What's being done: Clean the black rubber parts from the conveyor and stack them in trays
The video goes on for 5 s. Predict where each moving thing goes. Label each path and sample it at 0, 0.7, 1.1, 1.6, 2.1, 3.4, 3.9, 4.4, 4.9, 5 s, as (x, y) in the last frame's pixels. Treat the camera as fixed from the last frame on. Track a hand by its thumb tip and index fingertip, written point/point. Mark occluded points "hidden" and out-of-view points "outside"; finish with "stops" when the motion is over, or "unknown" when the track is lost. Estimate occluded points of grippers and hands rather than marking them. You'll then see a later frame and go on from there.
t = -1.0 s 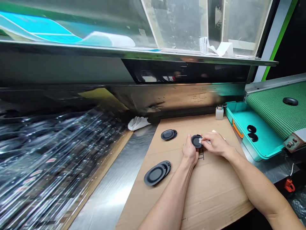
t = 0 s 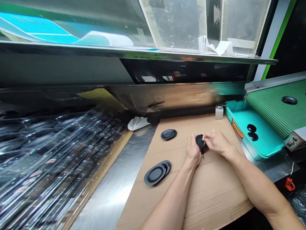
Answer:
black oval rubber part: (200, 142) (190, 140) (192, 137) (197, 138) (195, 140) (194, 140) (197, 140) stops
small white wiping cloth: (204, 137) (210, 155) (213, 168) stops
cream half-round sponge: (215, 131) (215, 131) (211, 133) (201, 132) (210, 132) (197, 137) (200, 135) (202, 139) (212, 132) (213, 132)
left hand: (194, 132)/(201, 137) (184, 136)/(190, 133) (183, 130)/(194, 131) (188, 134)/(195, 128) (190, 135)/(193, 131) (191, 135)/(198, 128) (193, 134)/(200, 128) (195, 134)/(201, 131) (191, 136)/(198, 131) (190, 136)/(198, 131)
right hand: (204, 142)/(201, 145) (204, 148)/(204, 152) (211, 138)/(212, 134) (198, 141)/(197, 137) (210, 137)/(209, 129) (201, 135)/(202, 127) (201, 136)/(202, 128) (205, 139)/(201, 134) (213, 131)/(212, 128) (215, 131)/(214, 128)

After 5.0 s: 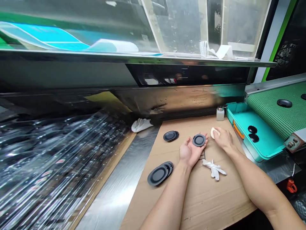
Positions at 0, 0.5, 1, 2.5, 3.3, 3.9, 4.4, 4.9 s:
black oval rubber part: (199, 140) (200, 139) (201, 141) (159, 172) hidden hidden hidden hidden
stack of black oval rubber parts: (160, 174) (160, 174) (160, 174) (164, 169) hidden hidden outside outside
orange air blow gun: (292, 186) (292, 186) (292, 186) (292, 186) (292, 186) outside outside outside
left hand: (191, 137)/(199, 132) (205, 142)/(192, 129) (204, 140)/(194, 129) (168, 177)/(165, 156) unknown
right hand: (215, 132)/(214, 129) (215, 132)/(215, 130) (215, 132)/(215, 129) (215, 132)/(215, 130) (281, 214)/(275, 205) outside/(302, 218) outside outside

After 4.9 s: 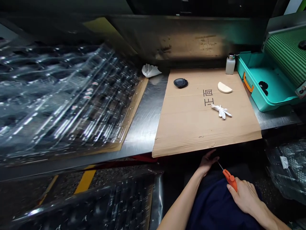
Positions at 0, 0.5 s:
left hand: (219, 157)/(216, 150) (207, 149)/(212, 150)

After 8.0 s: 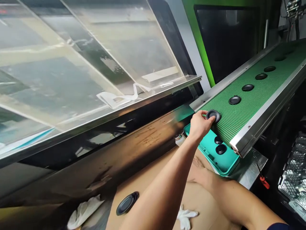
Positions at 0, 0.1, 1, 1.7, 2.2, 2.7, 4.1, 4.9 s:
black oval rubber part: (213, 116) (207, 119) (151, 199) (155, 192) (156, 190) (156, 193) (160, 192) (154, 193)
cream half-round sponge: hidden hidden (142, 196) (150, 189) (152, 190) (155, 196) (158, 191) (173, 172)
left hand: (218, 114)/(211, 116) (208, 119)/(205, 121) (137, 192)/(154, 190) (145, 191)/(153, 180) (147, 189)/(155, 180) (147, 191)/(155, 183) (154, 188)/(160, 179) (145, 193)/(153, 182)

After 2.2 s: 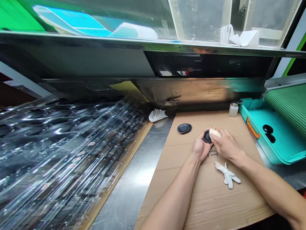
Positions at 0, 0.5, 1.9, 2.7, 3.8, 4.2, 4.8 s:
small white wiping cloth: (228, 174) (228, 174) (228, 174) (228, 174) (228, 174) (229, 176) (225, 145)
cream half-round sponge: (215, 134) (215, 139) (214, 137) (226, 131) (225, 134) stops
left hand: (203, 131)/(210, 128) (202, 132)/(210, 130) (207, 133)/(214, 130) (203, 133)/(211, 129) (213, 137)/(203, 126) (214, 139)/(201, 125) (198, 133)/(209, 132)
right hand: (212, 143)/(208, 138) (213, 147)/(211, 142) (216, 136)/(217, 129) (227, 132)/(227, 126) (226, 134)/(227, 131) (215, 168)/(221, 163) (221, 131)/(223, 133)

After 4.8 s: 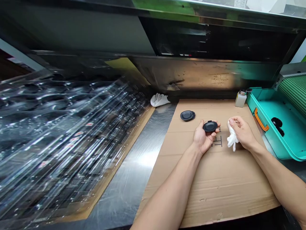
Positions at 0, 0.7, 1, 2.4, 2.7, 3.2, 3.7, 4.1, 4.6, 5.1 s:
black oval rubber part: (210, 127) (218, 132) (211, 129) (216, 127) (215, 127) (215, 124) (218, 128) (221, 130) (222, 132) hidden
small white wiping cloth: (232, 135) (233, 128) (229, 122) (251, 102) (246, 92) (245, 84) (228, 125) (228, 128) (227, 130) (229, 128)
left hand: (204, 120)/(216, 120) (213, 120)/(225, 126) (205, 123)/(216, 123) (207, 115)/(216, 119) (210, 119)/(217, 119) (211, 115)/(217, 117) (213, 116)/(225, 127) (219, 120)/(225, 137) (219, 123)/(224, 137) unknown
right hand: (230, 120)/(231, 122) (228, 122)/(237, 116) (227, 121)/(227, 124) (245, 98)/(245, 99) (247, 88)/(246, 89) (242, 84)/(244, 85) (223, 123)/(222, 126) (226, 128)/(225, 132) (225, 127)/(223, 130) (225, 125)/(225, 129)

